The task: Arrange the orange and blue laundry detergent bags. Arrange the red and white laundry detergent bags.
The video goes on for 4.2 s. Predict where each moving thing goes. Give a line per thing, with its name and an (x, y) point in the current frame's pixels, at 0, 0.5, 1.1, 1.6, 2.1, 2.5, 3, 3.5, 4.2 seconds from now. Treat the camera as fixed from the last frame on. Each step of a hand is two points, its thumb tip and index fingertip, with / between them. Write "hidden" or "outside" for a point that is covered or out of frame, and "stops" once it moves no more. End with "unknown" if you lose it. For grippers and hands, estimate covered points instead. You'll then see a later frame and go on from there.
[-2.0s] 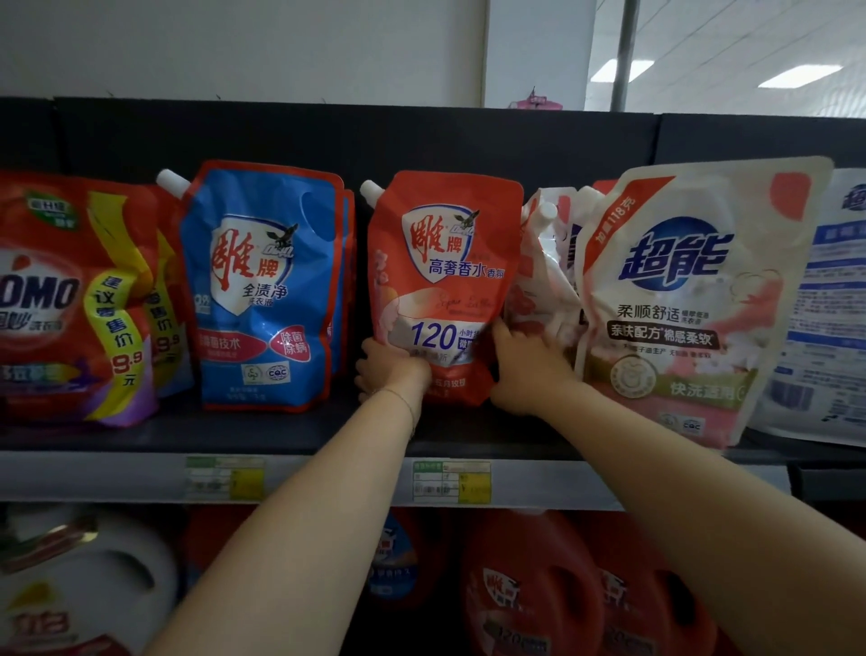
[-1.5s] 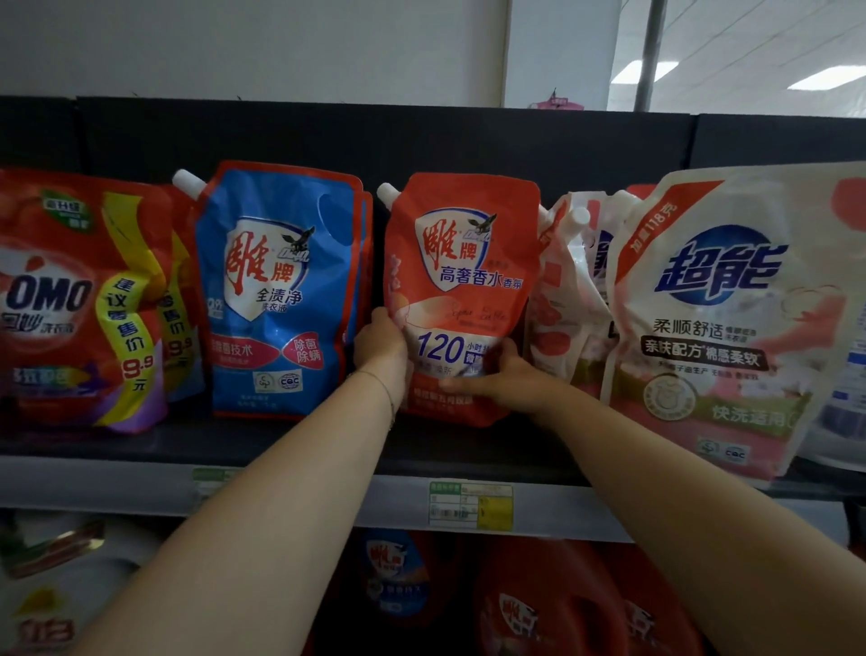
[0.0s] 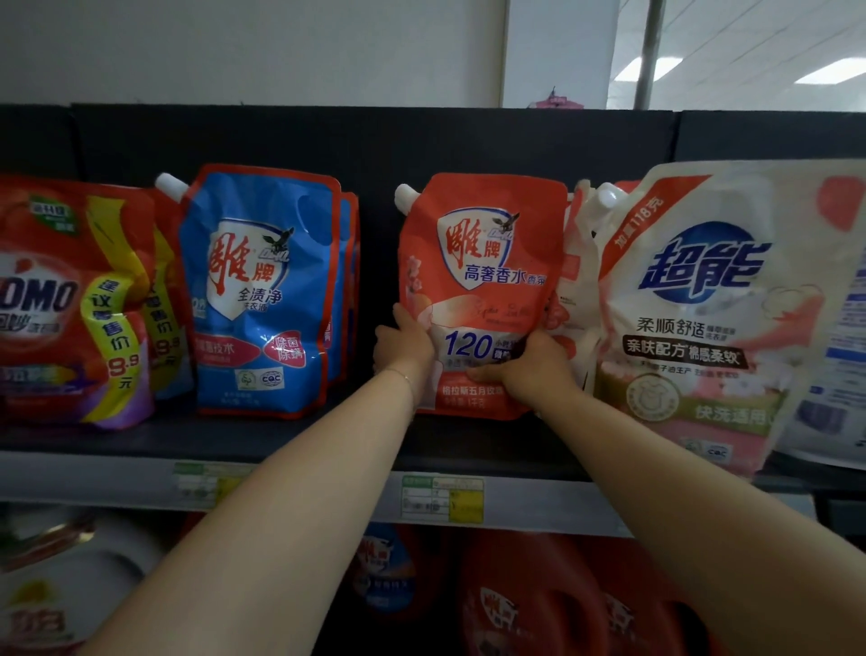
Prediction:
white and pink detergent pouch: (717, 311) (717, 311) (717, 311) (717, 311) (704, 316) (709, 321) (719, 321) (727, 277) (459, 277)
left hand: (391, 305)/(388, 326) (451, 320)/(450, 364) (484, 363)/(482, 379) (591, 392)/(584, 395) (613, 336)/(595, 349) (606, 331)/(601, 356) (639, 334)/(621, 357) (691, 315)/(628, 335) (404, 298)/(363, 315)
right hand: (467, 370)/(502, 333) (472, 368)/(489, 373) (501, 400)/(488, 381) (601, 385)/(606, 396) (710, 393)/(741, 417) (771, 375)/(816, 418) (758, 388)/(776, 396) (758, 357)/(804, 405) (484, 348)/(504, 388)

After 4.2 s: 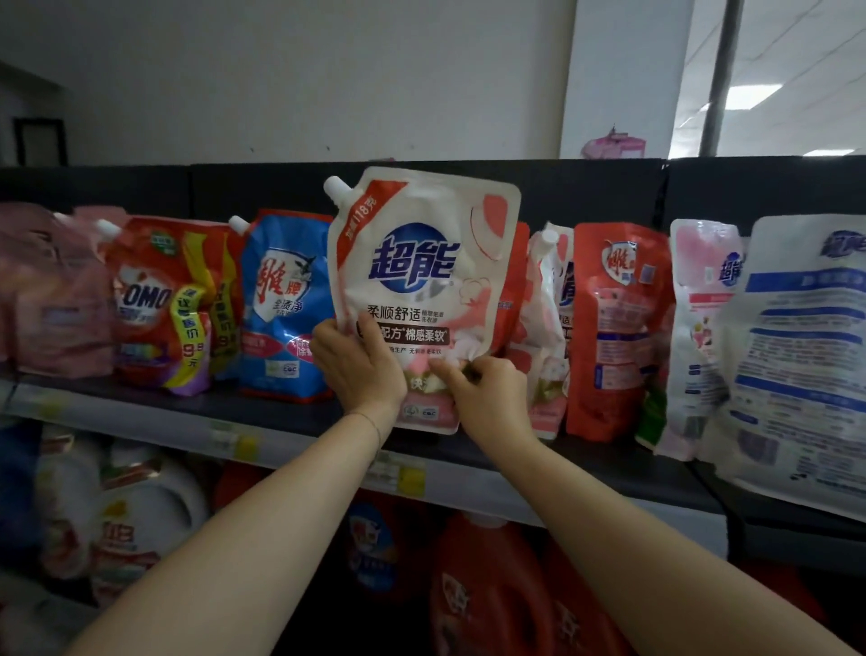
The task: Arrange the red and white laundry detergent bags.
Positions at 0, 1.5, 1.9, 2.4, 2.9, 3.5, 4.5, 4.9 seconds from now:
white and pink detergent pouch: (419, 298) (394, 319) (394, 319) (394, 319) (394, 319) (394, 319) (391, 319) (335, 314)
orange-red detergent pouch: (616, 329) (615, 324) (598, 327) (602, 334) (612, 325) (546, 313) (526, 316) (444, 313)
left hand: (366, 310)/(350, 323) (551, 402)/(513, 375) (548, 402)/(519, 374) (542, 400)/(520, 372) (549, 376)/(554, 358) (515, 342)/(573, 352) (453, 383)/(403, 316) (386, 384)/(331, 315)
right hand: (434, 354)/(452, 389) (573, 391)/(642, 387) (622, 398)/(620, 393) (563, 358)/(605, 386) (619, 324)/(630, 372) (567, 321)/(603, 372) (544, 325)/(554, 319) (471, 321)/(475, 328)

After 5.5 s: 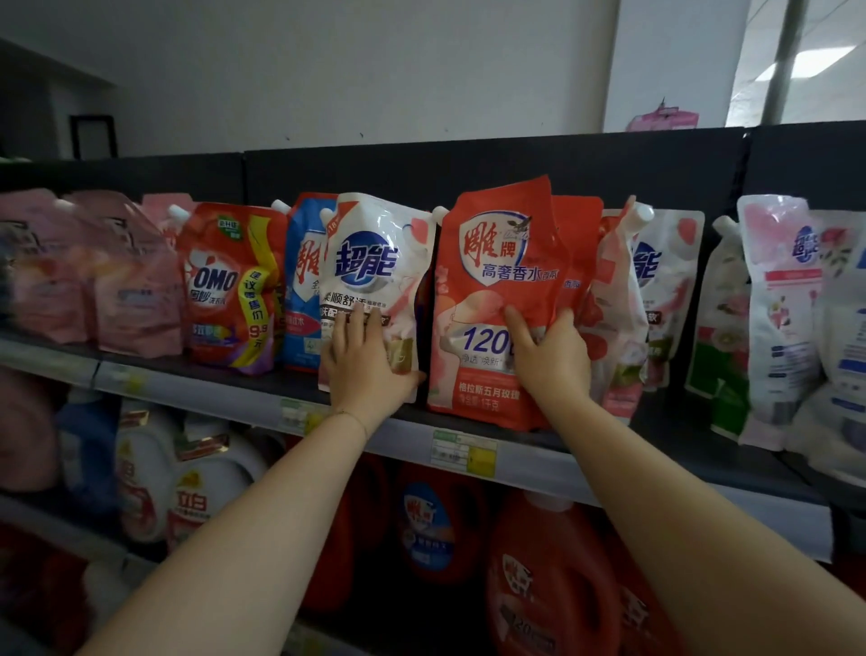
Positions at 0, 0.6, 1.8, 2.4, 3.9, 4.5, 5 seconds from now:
orange-red detergent pouch: (498, 304) (513, 299) (522, 300) stops
white and pink detergent pouch: (618, 311) (618, 311) (626, 296) (619, 302) (657, 296) (643, 296) (654, 299)
left hand: (421, 364)/(374, 304) (488, 403)/(497, 308) (605, 387)/(600, 368) (649, 376)/(584, 335) (658, 395)/(708, 373) (648, 393)/(686, 359) (639, 397)/(662, 380)
right hand: (510, 303)/(541, 316) (470, 388)/(494, 312) (621, 363)/(639, 340) (662, 387)/(686, 384) (685, 411)/(691, 398) (683, 401)/(683, 395) (682, 381)/(686, 372)

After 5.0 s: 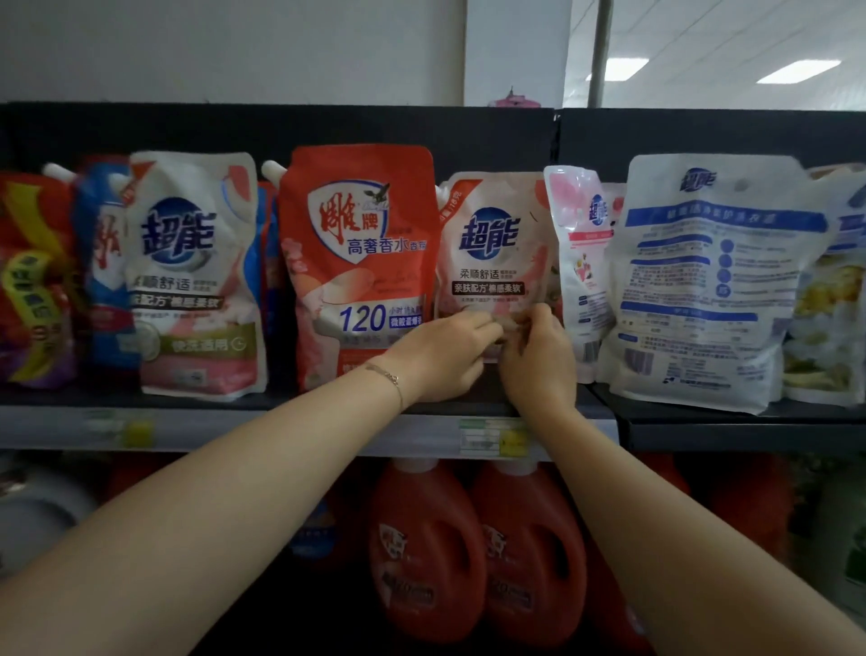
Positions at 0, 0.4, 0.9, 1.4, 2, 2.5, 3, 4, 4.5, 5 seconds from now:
white and pink detergent pouch: (193, 276) (193, 276) (205, 277) (199, 271) (294, 213) (465, 221) (489, 282) (507, 275) (513, 285) (513, 285)
left hand: (479, 353)/(498, 335) (322, 370)/(328, 360) (170, 336)/(138, 347) (148, 293)/(137, 326) (232, 241)/(232, 281) (434, 249)/(396, 281) (501, 335)/(450, 317) (485, 341)/(479, 306) (420, 338)/(411, 295) (365, 354)/(343, 266)
right hand: (514, 334)/(516, 326) (368, 365)/(375, 361) (220, 346)/(263, 319) (200, 343)/(241, 320) (310, 310)/(355, 279) (492, 311)/(519, 276) (541, 359)/(556, 320) (495, 368)/(498, 325) (428, 343)/(415, 299) (355, 368)/(359, 275)

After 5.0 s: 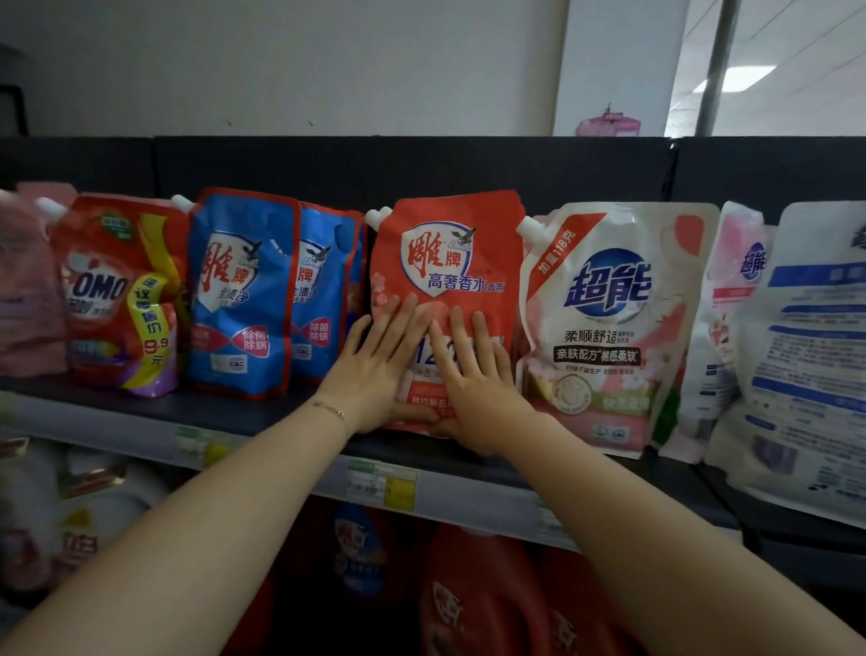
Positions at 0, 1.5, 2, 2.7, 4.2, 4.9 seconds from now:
blue detergent pouch: (241, 292) (241, 292) (258, 283) (275, 286) (286, 284) (291, 297)
left hand: (434, 401)/(421, 307) (234, 387)/(226, 373) (220, 343)/(201, 313) (240, 350)/(220, 327) (242, 374)/(249, 342) (440, 403)/(461, 366)
right hand: (423, 415)/(436, 318) (268, 402)/(283, 395) (230, 344)/(298, 329) (257, 354)/(298, 324) (242, 361)/(250, 359) (459, 388)/(475, 392)

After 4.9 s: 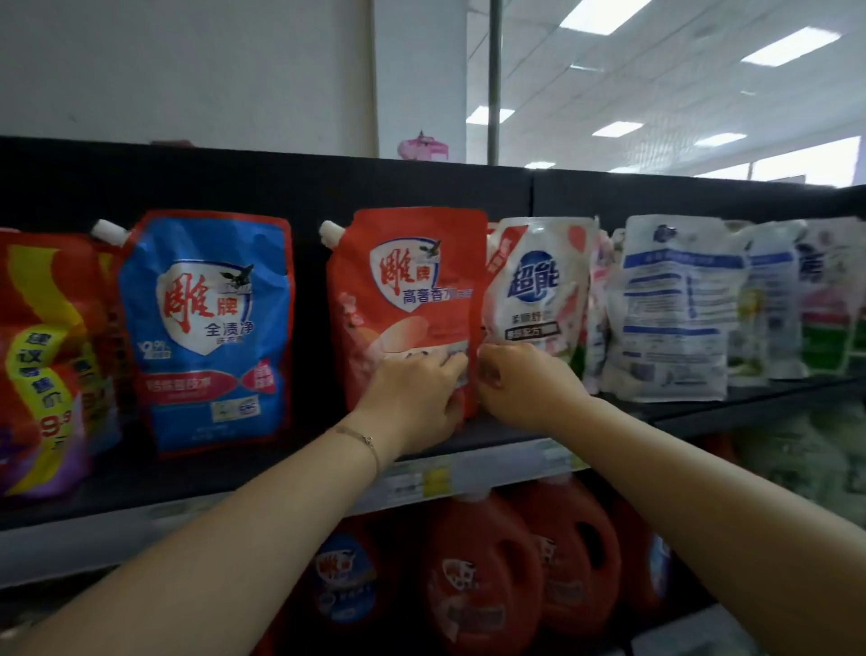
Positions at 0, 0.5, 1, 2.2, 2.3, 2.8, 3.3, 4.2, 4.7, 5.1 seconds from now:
white and blue detergent pouch: (674, 308) (674, 308) (675, 307) (656, 327) (657, 325) (622, 305) (568, 317) (570, 312) (557, 315) (548, 316)
left hand: (466, 388)/(466, 356) (625, 386)/(609, 371) (648, 383)/(617, 357) (676, 323)/(641, 319) (706, 324)/(670, 311) (670, 376)/(619, 317) (593, 391)/(544, 345) (627, 383)/(631, 352) (666, 385)/(661, 374) (653, 373)/(639, 346)
right hand: (472, 374)/(482, 374) (630, 374)/(640, 376) (692, 359)/(726, 375) (670, 374)/(710, 314) (671, 364)/(709, 309) (618, 325)/(620, 318) (554, 344)/(574, 354) (615, 350)/(626, 356) (661, 346)/(656, 354) (623, 344)/(613, 342)

